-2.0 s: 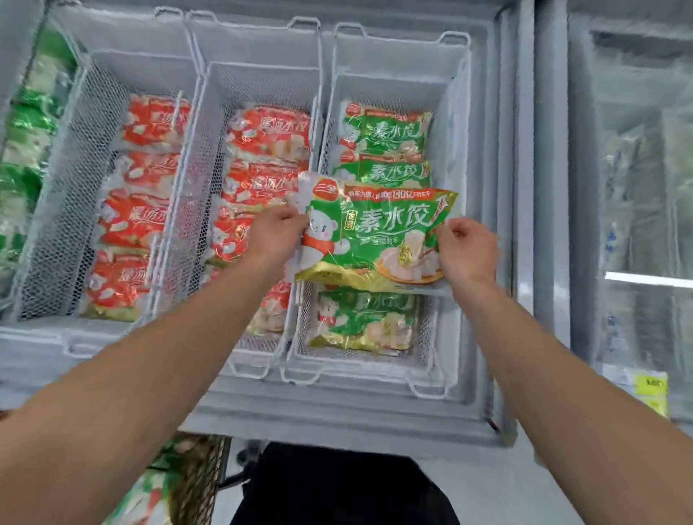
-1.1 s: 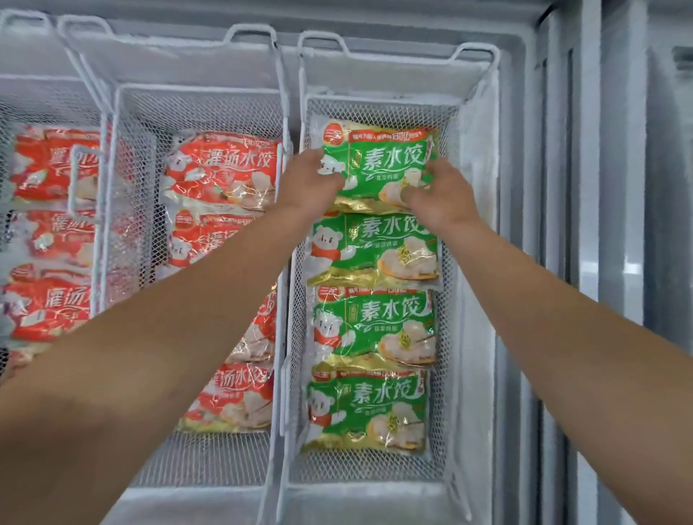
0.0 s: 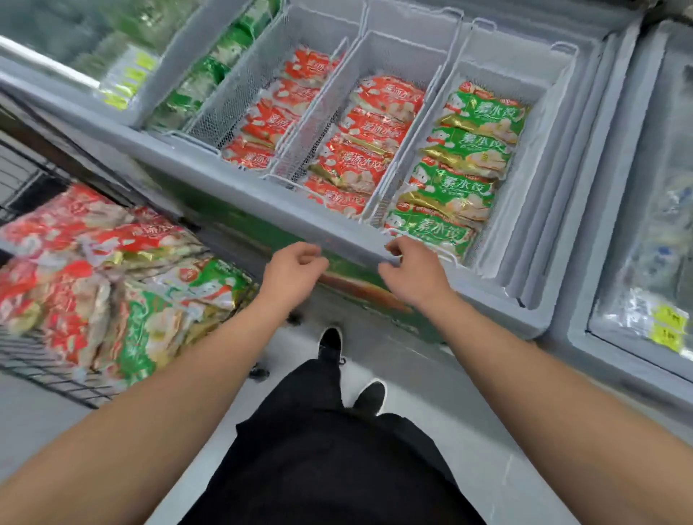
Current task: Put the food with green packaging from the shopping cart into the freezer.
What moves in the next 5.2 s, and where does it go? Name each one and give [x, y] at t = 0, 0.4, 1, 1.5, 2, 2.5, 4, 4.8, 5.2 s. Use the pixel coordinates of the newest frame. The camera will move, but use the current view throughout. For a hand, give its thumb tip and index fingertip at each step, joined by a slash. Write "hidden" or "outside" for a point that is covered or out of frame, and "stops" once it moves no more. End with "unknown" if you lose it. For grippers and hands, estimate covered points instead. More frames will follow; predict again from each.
green dumpling bag: [148, 330] [148, 330] [148, 330] [148, 341] [178, 318] [198, 320] [434, 213] [423, 236] [426, 215]
left hand: [324, 261]/[323, 252] [203, 328]/[203, 325] [119, 370]/[120, 365] [116, 367]/[119, 362] [124, 362]/[128, 362] [120, 350]/[110, 359] [391, 174]/[392, 174] [394, 185]/[394, 183] [363, 215]/[363, 209]
right hand: [383, 264]/[386, 247] [266, 309]/[269, 290] [167, 319]/[176, 306] [155, 301]/[159, 295] [183, 289]/[176, 294] [214, 295]/[216, 291] [499, 199]/[492, 202] [457, 214]/[464, 213] [422, 247]/[429, 236]

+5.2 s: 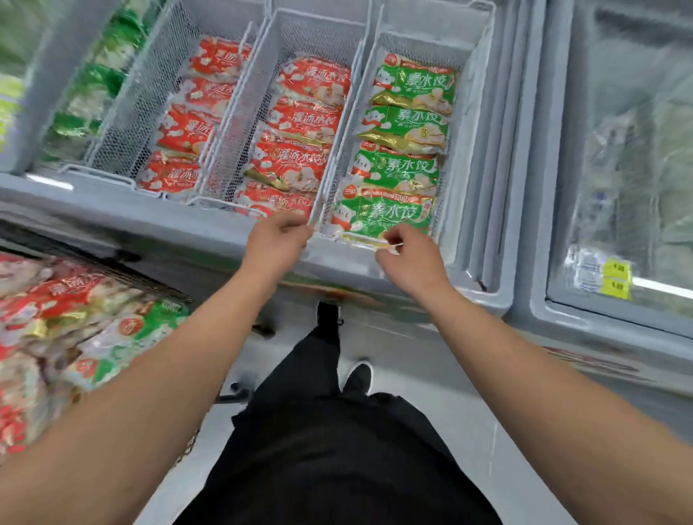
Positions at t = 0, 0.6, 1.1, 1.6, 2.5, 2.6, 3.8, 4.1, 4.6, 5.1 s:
green dumpling bag: [157, 322] [157, 322] [157, 322] [157, 322] [150, 381] [151, 380] [379, 214] [391, 178] [395, 160] [393, 160]
left hand: [310, 229]/[309, 222] [147, 382]/[149, 373] [73, 415]/[79, 412] [95, 357]/[113, 368] [61, 436]/[74, 433] [54, 433]/[71, 431] [327, 191]/[325, 194] [356, 138]/[343, 149] [368, 134]/[353, 137] [344, 160]/[342, 157]
right hand: [379, 251]/[385, 237] [228, 345]/[229, 324] [162, 356]/[160, 343] [148, 356]/[149, 357] [147, 351]/[138, 360] [155, 352]/[141, 361] [443, 214]/[433, 213] [440, 165]/[434, 166] [428, 147]/[439, 145] [392, 176]/[397, 168]

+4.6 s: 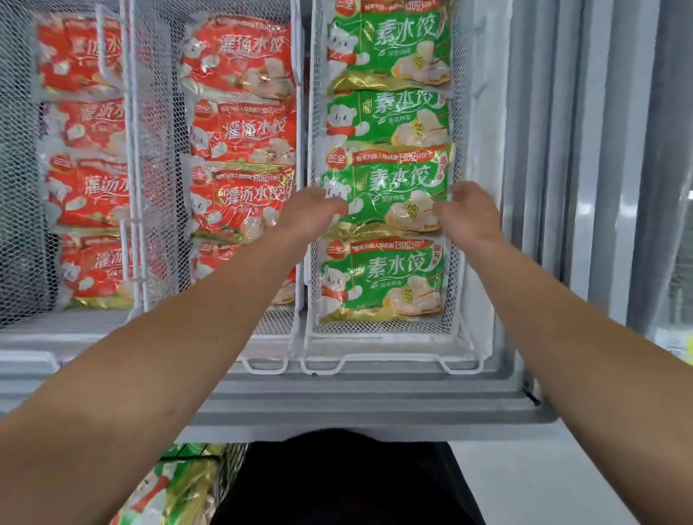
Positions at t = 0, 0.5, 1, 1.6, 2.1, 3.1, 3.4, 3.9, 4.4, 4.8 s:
green dumpling bag: [158, 469] [158, 469] [158, 469] [158, 469] [159, 459] [182, 505] [196, 517] [313, 465] [405, 392] [392, 254]
left hand: [348, 201]/[325, 189] [328, 287]/[323, 266] outside/[270, 515] outside [139, 513]/outside outside outside outside [330, 447]/[322, 457] [315, 264]/[316, 269]
right hand: [439, 202]/[451, 182] [402, 291]/[404, 264] [355, 475]/[344, 441] outside outside/[195, 514] [165, 505]/[168, 516] [204, 505]/outside [393, 483]/[378, 504] [515, 419]/[507, 441] [495, 259]/[491, 279]

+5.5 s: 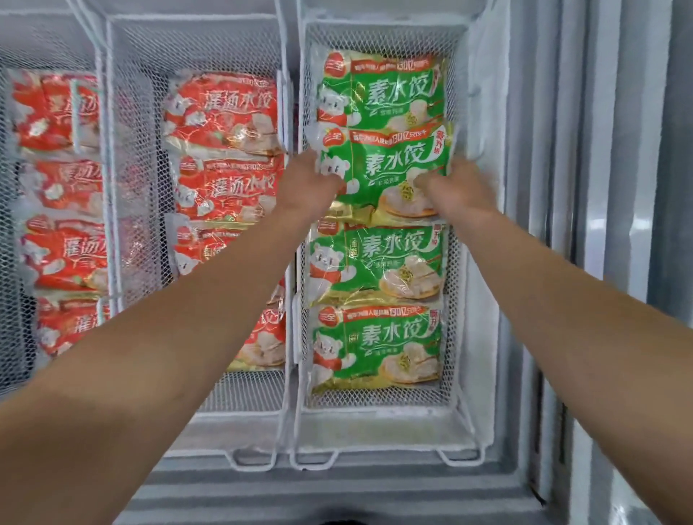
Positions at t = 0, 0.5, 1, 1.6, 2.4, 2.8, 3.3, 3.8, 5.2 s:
green dumpling bag: outside outside outside outside outside outside outside outside [384, 364]
left hand: [338, 178]/[315, 154] [326, 265]/[313, 235] [321, 524]/[311, 491] outside outside outside outside outside [287, 340]/[287, 363]
right hand: [418, 175]/[422, 176] [405, 273]/[416, 235] [408, 505]/[408, 454] outside outside outside outside outside [489, 364]/[474, 372]

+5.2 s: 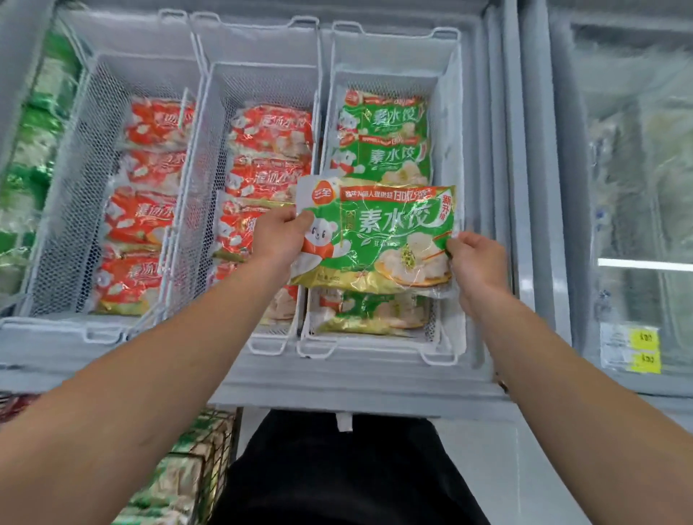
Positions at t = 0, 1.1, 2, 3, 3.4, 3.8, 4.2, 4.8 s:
green dumpling bag: [376, 235] [384, 104] [382, 111] stops
green dumpling bag: outside outside outside outside outside outside [144, 522] outside
left hand: [310, 213]/[309, 230] [361, 89]/[347, 84] [311, 262]/[299, 238] outside outside outside outside outside
right hand: [450, 245]/[438, 244] [408, 103]/[421, 91] [356, 268]/[363, 242] outside/[224, 502] outside outside/[143, 496] [150, 478]/[160, 478] [178, 505]/[182, 513]

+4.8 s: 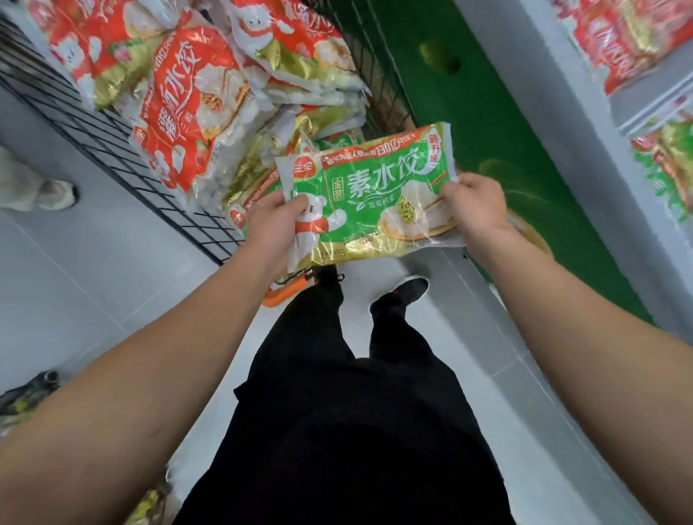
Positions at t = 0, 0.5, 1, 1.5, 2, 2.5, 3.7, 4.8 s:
green dumpling bag: [370, 197] [597, 248] outside outside outside [687, 195] [687, 195] hidden
left hand: [311, 208]/[313, 206] [550, 223]/[551, 220] outside outside outside outside [287, 204]/[304, 174] [298, 183]/[305, 181]
right hand: [442, 192]/[438, 200] [690, 277]/[677, 278] outside outside outside outside [326, 265]/[348, 254] [308, 208]/[330, 187]

